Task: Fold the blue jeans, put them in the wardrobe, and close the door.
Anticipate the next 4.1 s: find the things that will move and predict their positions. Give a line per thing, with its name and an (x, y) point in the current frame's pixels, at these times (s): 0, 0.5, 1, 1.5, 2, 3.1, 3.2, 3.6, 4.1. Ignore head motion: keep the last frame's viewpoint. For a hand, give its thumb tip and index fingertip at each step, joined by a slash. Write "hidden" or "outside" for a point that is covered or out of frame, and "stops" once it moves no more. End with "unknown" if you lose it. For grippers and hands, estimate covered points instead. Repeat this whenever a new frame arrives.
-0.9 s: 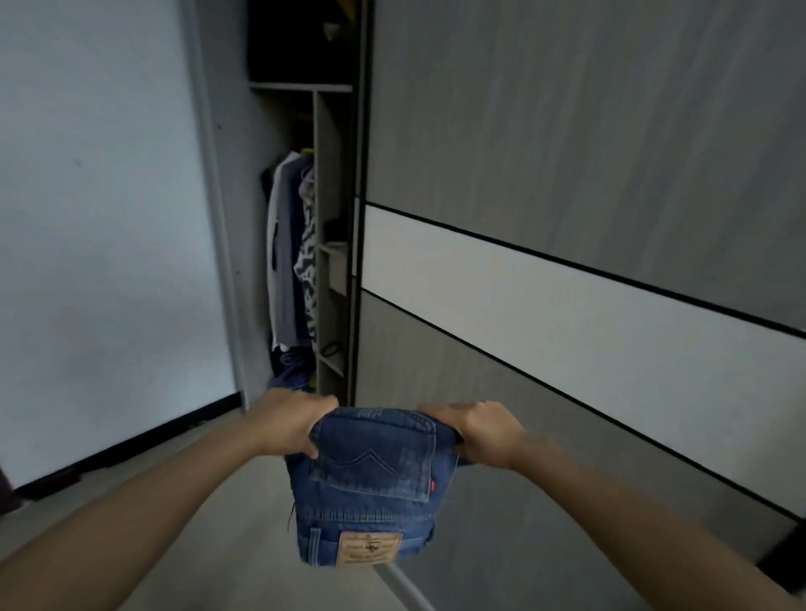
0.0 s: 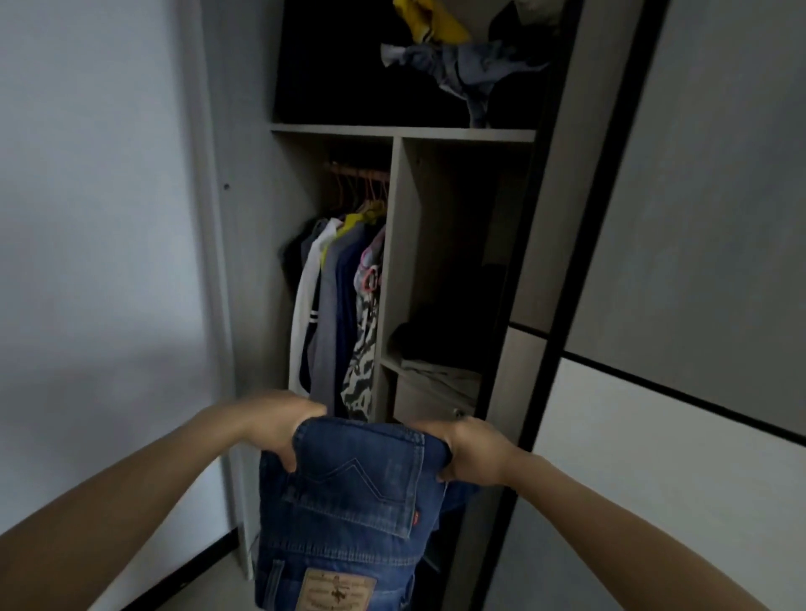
folded blue jeans: (350, 510) (324, 296) (396, 272) (421, 274) (380, 284) (380, 284) (380, 284) hidden hidden
gray sliding wardrobe door with white band: (531, 315) (531, 315) (531, 315) (531, 315) (531, 315) (521, 296) (501, 289) (447, 267) (383, 235)
left hand: (295, 475)/(310, 441) (327, 301)/(328, 274) (402, 315)/(420, 288) (430, 303)/(455, 276) (424, 340)/(439, 299) (400, 298)/(402, 265) (397, 285)/(396, 254) (324, 267)/(321, 247) (319, 265)/(311, 228)
right hand: (432, 472)/(399, 422) (435, 285)/(417, 244) (480, 330)/(492, 286) (485, 326)/(496, 287) (460, 327)/(477, 303) (466, 328)/(479, 332) (442, 320)/(451, 323) (352, 295)/(358, 286) (383, 302)/(385, 283)

